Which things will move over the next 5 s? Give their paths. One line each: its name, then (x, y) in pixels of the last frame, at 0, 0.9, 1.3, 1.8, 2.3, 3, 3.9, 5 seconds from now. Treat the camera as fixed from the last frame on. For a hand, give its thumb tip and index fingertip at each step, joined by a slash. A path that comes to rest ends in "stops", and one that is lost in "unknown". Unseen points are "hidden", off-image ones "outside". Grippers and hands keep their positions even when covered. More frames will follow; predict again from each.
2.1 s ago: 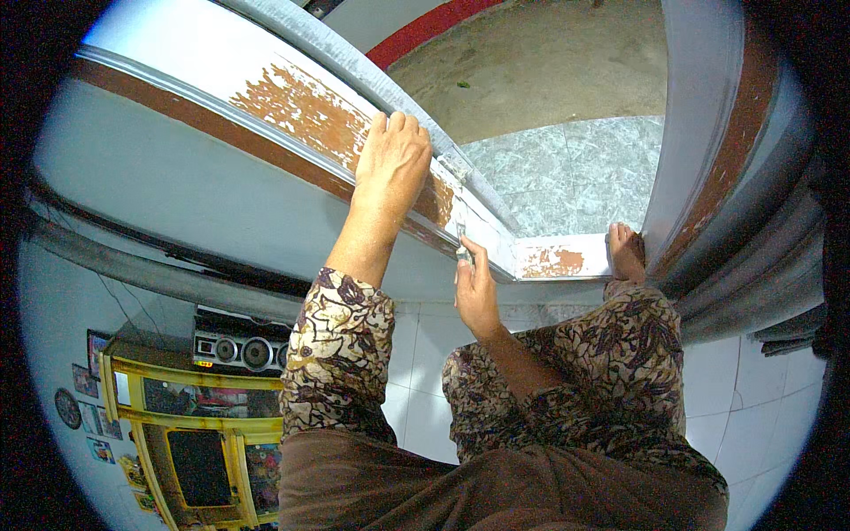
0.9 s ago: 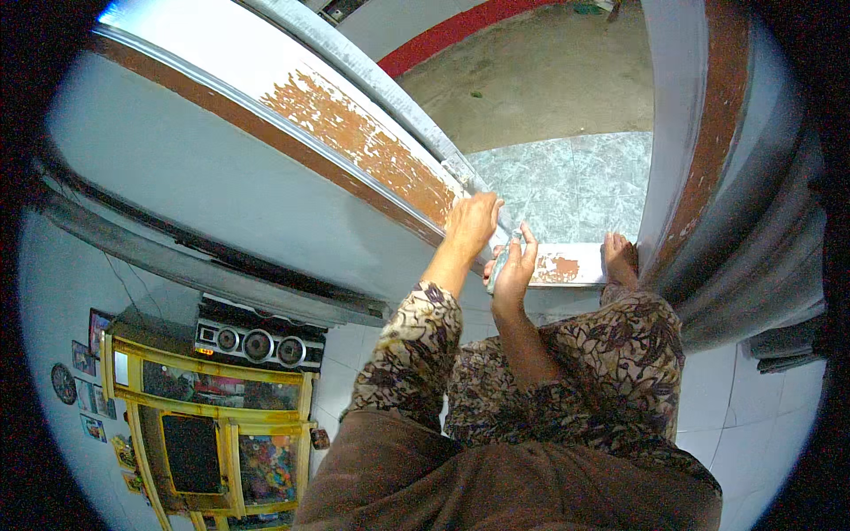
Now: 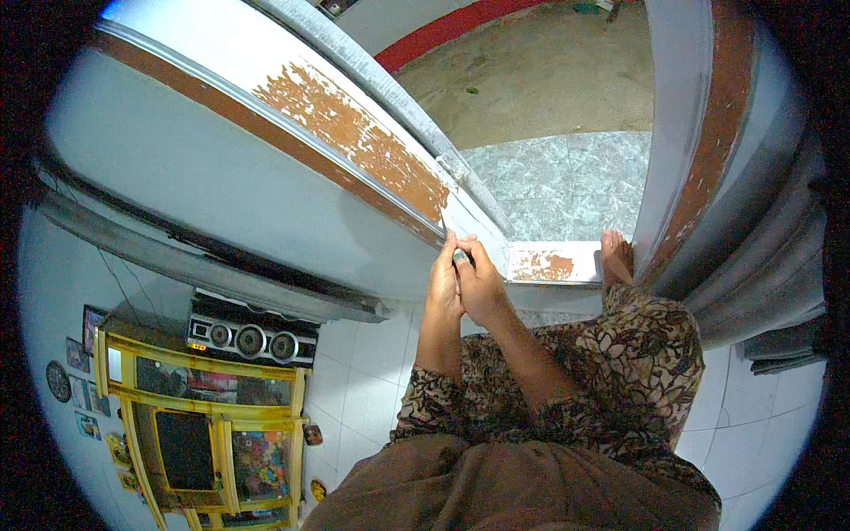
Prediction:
small knife with pale handle: (458, 252) (463, 245) (468, 239) (474, 237) (480, 234) (476, 242) (478, 233) (466, 254)
left hand: (444, 234)/(473, 239) (450, 225)/(470, 231) (455, 217)/(479, 224) (213, 317)/(196, 265) (172, 475)/(113, 434) (392, 278)/(371, 253) (463, 220)/(487, 224) (456, 243)/(480, 245)
right hand: (462, 259)/(458, 246) (468, 254)/(467, 227) (471, 255)/(471, 231) (478, 248)/(476, 221) (483, 243)/(480, 217) (478, 254)/(476, 230) (483, 246)/(477, 226) (470, 271)/(465, 248)

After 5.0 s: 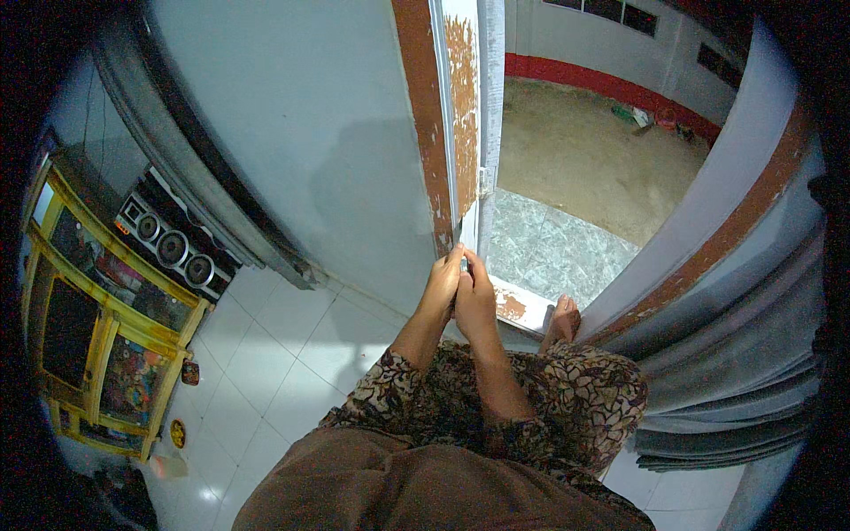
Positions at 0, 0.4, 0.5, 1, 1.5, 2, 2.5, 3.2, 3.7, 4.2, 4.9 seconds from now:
right hand: (466, 273)/(465, 252) (468, 274)/(467, 253) (466, 274)/(465, 253) (462, 277)/(462, 256) (458, 291)/(461, 265) stops

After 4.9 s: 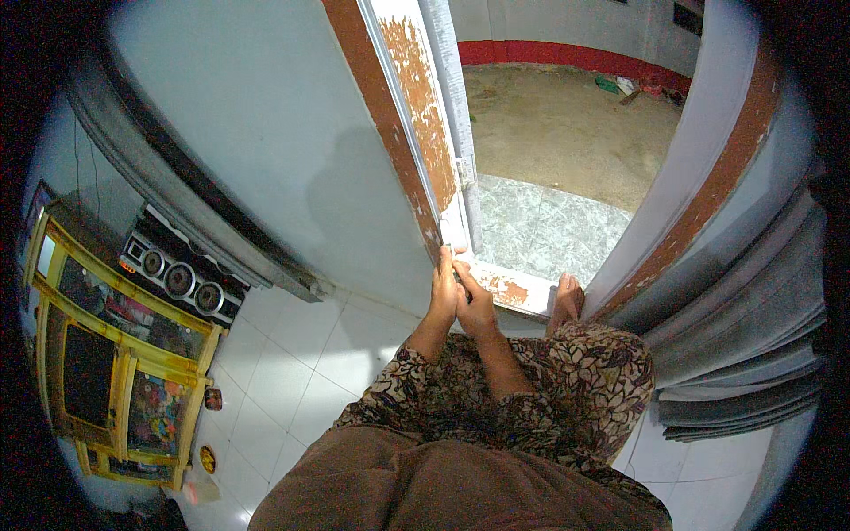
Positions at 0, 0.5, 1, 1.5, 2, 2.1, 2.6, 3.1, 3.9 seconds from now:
small knife with pale handle: (453, 264) (452, 262) (457, 255) (452, 260) (449, 262) (450, 259) (456, 244) stops
left hand: (441, 246)/(464, 249) (440, 247)/(463, 249) (441, 240)/(466, 242) (438, 243)/(462, 246) (437, 249)/(461, 252) (438, 247)/(463, 251) (444, 226)/(464, 239) (446, 223)/(461, 237) (450, 220)/(463, 236)
right hand: (459, 286)/(455, 258) (458, 287)/(456, 258) (460, 280)/(457, 251) (457, 283)/(455, 255) (455, 286)/(453, 259) (456, 285)/(455, 258) (458, 268)/(456, 244) (462, 257)/(455, 233) (455, 263)/(465, 239)

